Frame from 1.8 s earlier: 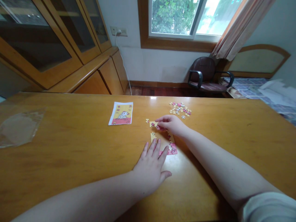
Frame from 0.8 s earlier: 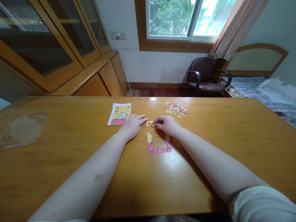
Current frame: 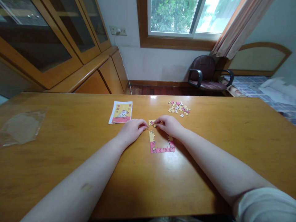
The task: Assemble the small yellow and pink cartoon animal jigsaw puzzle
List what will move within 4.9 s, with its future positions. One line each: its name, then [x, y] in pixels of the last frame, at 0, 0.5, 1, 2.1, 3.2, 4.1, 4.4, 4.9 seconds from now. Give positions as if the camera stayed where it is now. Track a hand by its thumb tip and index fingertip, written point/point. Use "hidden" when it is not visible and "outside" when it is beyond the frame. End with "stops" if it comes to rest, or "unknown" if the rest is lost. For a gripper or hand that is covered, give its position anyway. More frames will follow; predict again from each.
left hand: [147, 127]/[147, 128] [151, 129]/[151, 129] [151, 132]/[150, 129] [152, 132]/[147, 128] [151, 132]/[151, 127] [149, 129]/[149, 127] stops
right hand: [157, 125]/[154, 124] [158, 123]/[155, 122] [158, 123]/[155, 123] [152, 126]/[150, 124] [154, 125]/[150, 123] [154, 127]/[152, 126] [155, 128]/[152, 129] [163, 113]/[163, 120]

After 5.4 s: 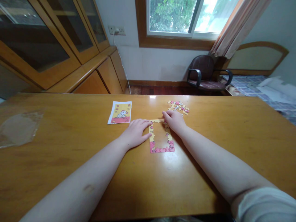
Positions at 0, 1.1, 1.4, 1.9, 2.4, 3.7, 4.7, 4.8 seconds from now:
yellow and pink puzzle border: [160, 136] [160, 135] [160, 135] [160, 135] [162, 138] [166, 142] stops
left hand: [151, 134]/[153, 125] [153, 141]/[152, 122] [153, 142]/[152, 122] [153, 141]/[153, 122] [155, 145]/[156, 125] [159, 154]/[161, 128] [154, 130]/[153, 121] [154, 124]/[153, 118]
right hand: [163, 112]/[164, 120] [172, 149]/[168, 143] [173, 149]/[169, 136] [171, 151]/[167, 136] [171, 155]/[168, 138] [172, 150]/[170, 126] [186, 121]/[186, 117] [187, 116]/[187, 114]

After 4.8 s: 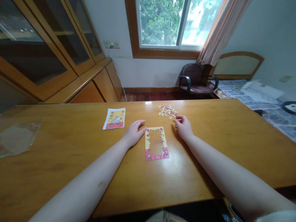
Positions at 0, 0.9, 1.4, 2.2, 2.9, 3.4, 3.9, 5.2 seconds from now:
bunch of white puzzle pieces: [168, 112] [168, 111] [169, 114] [171, 123] stops
bunch of yellow puzzle pieces: hidden [162, 111] [162, 111] [162, 111] [162, 111] [160, 113] [153, 116] [146, 114]
left hand: [146, 128]/[145, 123] [145, 117]/[147, 120] [146, 118]/[147, 120] [146, 118]/[147, 120] [147, 118]/[147, 120] [147, 118]/[147, 121] [147, 118]/[147, 121] [140, 113]/[142, 115]
right hand: [174, 119]/[175, 117] [165, 122]/[166, 113] [165, 125]/[165, 114] [174, 122]/[172, 122] [174, 121]/[171, 119] [161, 122]/[161, 118] [153, 121]/[155, 113] [147, 113]/[155, 107]

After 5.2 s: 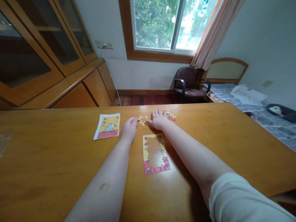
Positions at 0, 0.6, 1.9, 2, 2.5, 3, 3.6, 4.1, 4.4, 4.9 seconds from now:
bunch of pink puzzle pieces: hidden [162, 112] [156, 121] [155, 120] [154, 128] [154, 128] [154, 128] [154, 128] [153, 128] [149, 130]
right hand: [144, 119]/[152, 111] [159, 119]/[163, 113] [158, 113]/[157, 112] [154, 117]/[153, 115] [167, 118]/[166, 113] [161, 125]/[159, 119] [174, 125]/[173, 117] [165, 129]/[166, 120] [160, 136]/[158, 124] [160, 132]/[163, 123]

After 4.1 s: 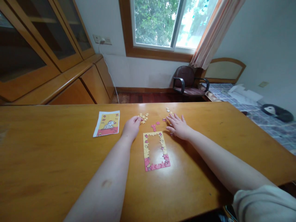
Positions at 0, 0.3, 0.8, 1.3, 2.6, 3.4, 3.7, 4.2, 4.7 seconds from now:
bunch of white puzzle pieces: [172, 133] [172, 133] [172, 133] [172, 133] [172, 133] [172, 133] [173, 129] [175, 122] [176, 122]
left hand: [140, 119]/[142, 121] [140, 119]/[142, 121] [139, 120]/[141, 122] [142, 123]/[143, 124] [137, 119]/[139, 122] [142, 122]/[142, 126] [145, 124]/[146, 126] [140, 123]/[143, 122] [139, 124]/[142, 124]
right hand: [166, 127]/[166, 118] [160, 134]/[158, 122] [161, 130]/[163, 121] [170, 123]/[171, 113] [165, 118]/[165, 111] [166, 128]/[169, 117] [169, 122]/[169, 114] [162, 127]/[159, 124] [165, 124]/[162, 124]

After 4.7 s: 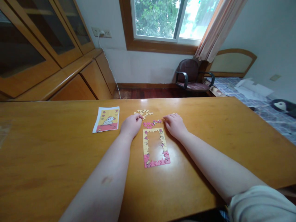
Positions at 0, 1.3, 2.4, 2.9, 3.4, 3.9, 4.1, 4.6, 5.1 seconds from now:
right hand: [166, 120]/[163, 120] [158, 126]/[156, 126] [157, 128]/[155, 120] [158, 127]/[155, 121] [162, 123]/[161, 123] [164, 124]/[165, 125] [165, 125]/[165, 126] stops

